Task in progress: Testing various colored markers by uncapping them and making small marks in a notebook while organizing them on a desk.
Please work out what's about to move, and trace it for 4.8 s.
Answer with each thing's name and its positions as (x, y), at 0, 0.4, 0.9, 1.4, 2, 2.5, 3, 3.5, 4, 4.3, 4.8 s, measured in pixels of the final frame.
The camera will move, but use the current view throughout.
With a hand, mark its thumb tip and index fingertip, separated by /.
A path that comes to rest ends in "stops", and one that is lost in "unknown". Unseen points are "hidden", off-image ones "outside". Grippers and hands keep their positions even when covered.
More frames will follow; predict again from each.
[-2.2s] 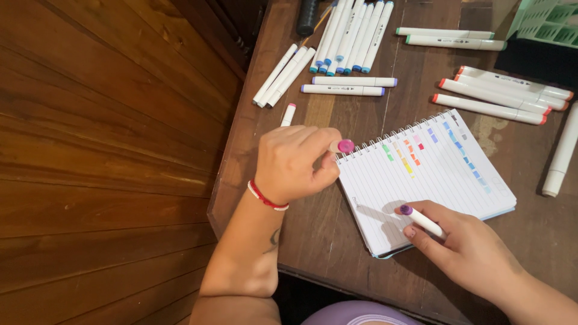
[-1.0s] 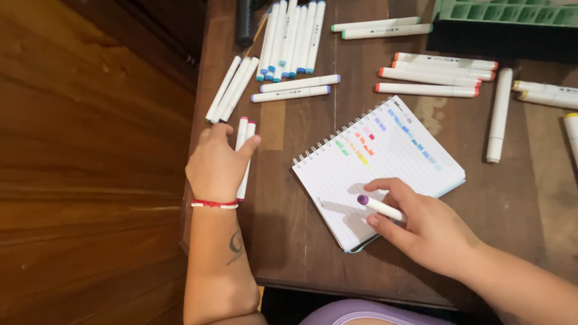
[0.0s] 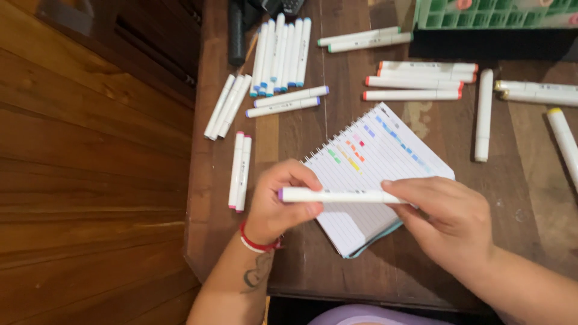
white marker with purple ends: (343, 196) (355, 199) (335, 216) (256, 157) (310, 134) (336, 145) (308, 137) (301, 144) (353, 137) (352, 135) (313, 157)
white cap of the purple marker: hidden hidden (383, 216) (367, 228) (364, 236) (365, 237) (366, 236) (365, 235) (365, 237) (365, 236) (388, 185)
left hand: (322, 205)/(317, 189) (331, 206)/(327, 193) (371, 218)/(356, 217) (277, 137)/(272, 156) (337, 123)/(330, 133) (365, 145)/(350, 150) (332, 132)/(324, 137) (328, 139)/(325, 138) (372, 138)/(370, 139) (371, 134)/(369, 137) (339, 169)/(340, 163)
right hand: (393, 199)/(385, 187) (396, 205)/(395, 190) (373, 222)/(374, 221) (368, 234)/(353, 219) (360, 244)/(357, 227) (359, 245)/(362, 232) (360, 243)/(363, 233) (359, 242)/(366, 235) (360, 244)/(369, 237) (360, 243)/(368, 235) (393, 192)/(390, 196)

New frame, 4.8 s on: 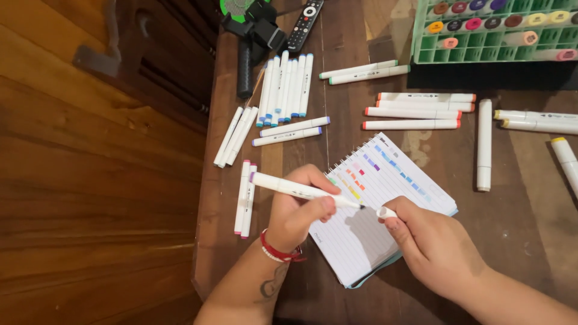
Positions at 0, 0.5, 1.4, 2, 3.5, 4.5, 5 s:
white marker with purple ends: (305, 191) (340, 212) (290, 153) (286, 148) stops
white cap of the purple marker: (387, 213) (385, 226) hidden hidden hidden hidden hidden
left hand: (333, 200)/(334, 195) (367, 227)/(369, 219) (284, 163)/(284, 151) (276, 172)/(283, 173) (328, 207)/(328, 202) (352, 216)/(343, 225) (347, 210)/(342, 219)
right hand: (392, 221)/(390, 224) (387, 230)/(386, 240) (372, 243)/(365, 232) (374, 244)/(368, 236) (551, 26)/outside outside outside

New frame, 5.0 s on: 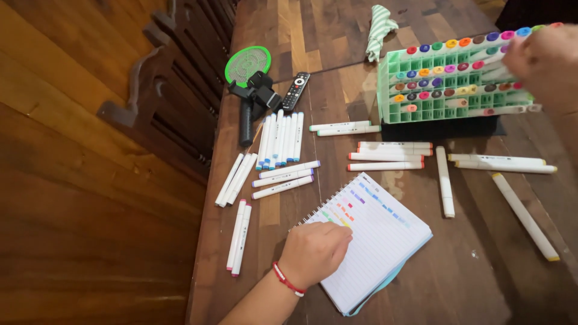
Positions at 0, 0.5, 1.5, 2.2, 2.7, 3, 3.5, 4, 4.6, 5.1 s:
white marker with yellow ends: hidden (406, 244) (387, 231) (340, 228) (340, 225) (349, 218) (336, 234) (346, 240) (346, 242) (341, 248)
white marker with green ends: hidden (405, 257) (398, 232) (399, 237) (400, 237) (408, 234) (392, 259) (391, 259) (399, 268) (405, 273)
pair of white markers with green ends: hidden (421, 268) (417, 240) (410, 238) (413, 244) (421, 242) (406, 265) (407, 269) (413, 280) (421, 286)
left hand: (344, 234)/(340, 242) (408, 312)/(406, 229) (384, 253)/(373, 262) (368, 237)/(361, 238) (325, 214)/(350, 218) (335, 225)/(326, 202) (356, 233)/(356, 244) (369, 243)/(370, 254) (371, 246)/(372, 258) (368, 254)/(373, 259)
right hand: (516, 35)/(530, 71) (414, 205)/(442, 224) (393, 240)/(370, 231) (382, 255)/(382, 249) (383, 251)/(391, 260) (391, 245)/(399, 257) (378, 271)/(411, 280) (382, 272)/(413, 282) (387, 278)/(418, 289) (389, 282)/(409, 293)

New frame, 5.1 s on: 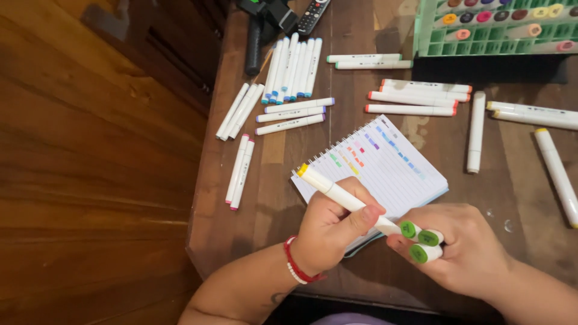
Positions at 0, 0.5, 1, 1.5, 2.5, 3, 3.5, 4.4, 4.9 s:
white marker with yellow ends: (344, 199) (345, 207) (237, 159) (245, 162) (330, 178) (317, 169) (326, 190) (382, 163) (370, 162)
white cap of the yellow marker: hidden (394, 236) (407, 234) hidden hidden hidden (390, 219) hidden hidden
white marker with green ends: (412, 231) (415, 241) (431, 241) (398, 235) (384, 253) (383, 246) (395, 208) (428, 185) (411, 175)
pair of white markers with green ends: (427, 246) (428, 259) (446, 257) (409, 245) (394, 266) (392, 257) (417, 221) (441, 203) (424, 189)
left hand: (375, 209)/(379, 214) (373, 215)/(380, 219) (260, 168)/(279, 151) (257, 149)/(265, 159) (359, 176)/(345, 178) (352, 165)/(340, 167) (349, 195)/(356, 194) (356, 199)/(349, 182) (317, 152)/(298, 116)
right hand: (392, 239)/(412, 251) (393, 246)/(401, 247) (404, 244)/(415, 250) (417, 253)/(401, 246) (418, 274)/(417, 260) (411, 266)/(410, 252) (391, 232)/(404, 237) (413, 197)/(435, 210) (406, 192)/(411, 191)

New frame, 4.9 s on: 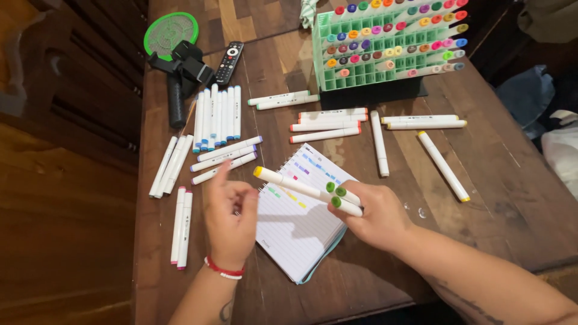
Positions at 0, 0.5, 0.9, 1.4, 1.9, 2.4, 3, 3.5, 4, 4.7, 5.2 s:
white marker with yellow ends: (301, 188) (289, 191) (466, 146) (459, 168) (446, 170) stops
white marker with green ends: (336, 191) (332, 197) (492, 178) (483, 190) (476, 184) (371, 185) (335, 216) (296, 218) (290, 226) (250, 213) (255, 208)
pair of white markers with green ends: (349, 201) (346, 207) (501, 178) (491, 192) (483, 183) (388, 183) (353, 222) (342, 232) (357, 229) (374, 227) (367, 222)
left hand: (249, 191)/(224, 161) (314, 234)/(316, 211) (310, 228)/(317, 221) (311, 229)/(317, 222) (310, 228)/(316, 222) (306, 229)/(312, 221) (312, 236)/(312, 219) (273, 215)/(280, 211) (302, 230)/(303, 221) (239, 214)/(239, 209) (241, 203)/(249, 202)
right hand: (335, 207)/(339, 205) (329, 215)/(343, 219) (489, 188)/(493, 192) (477, 199)/(479, 205) (473, 191)/(473, 189) (364, 171)/(344, 171) (327, 235)/(324, 215) (326, 237)/(314, 224) (332, 233)/(328, 220) (343, 228)/(338, 228) (339, 222)/(332, 204)

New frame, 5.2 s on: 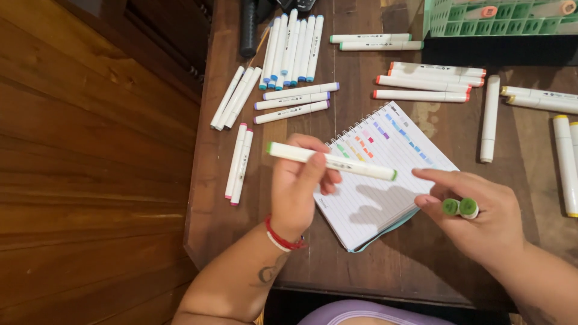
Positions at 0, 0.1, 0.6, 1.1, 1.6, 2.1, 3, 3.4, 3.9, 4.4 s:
white marker with green ends: (332, 162) (347, 170) (386, 178) (358, 184) (279, 133) (313, 152) (323, 161) (305, 149) (344, 184) (364, 205)
white cap of the green marker: hidden hidden hidden hidden hidden hidden hidden (399, 218) (408, 201) (416, 215)
pair of white markers with green ends: (461, 208) (457, 208) (499, 197) (419, 215) (418, 214) (407, 236) (407, 244) (414, 229) (431, 217) (434, 230)
left hand: (320, 153)/(325, 153) (338, 165)/(340, 162) (352, 170)/(362, 169) (385, 201)/(379, 195) (298, 125)/(298, 129) (347, 148)/(333, 152) (347, 158)/(342, 161) (340, 143)/(331, 142) (368, 189)/(377, 186) (393, 211)/(401, 202)
right hand: (421, 198)/(419, 176) (414, 201)/(414, 176) (444, 185)/(443, 170) (394, 221)/(386, 203) (418, 219)/(391, 195) (433, 247)/(405, 227) (433, 252)/(415, 235) (408, 232)/(403, 216) (409, 215)/(399, 194) (407, 227)/(400, 210)

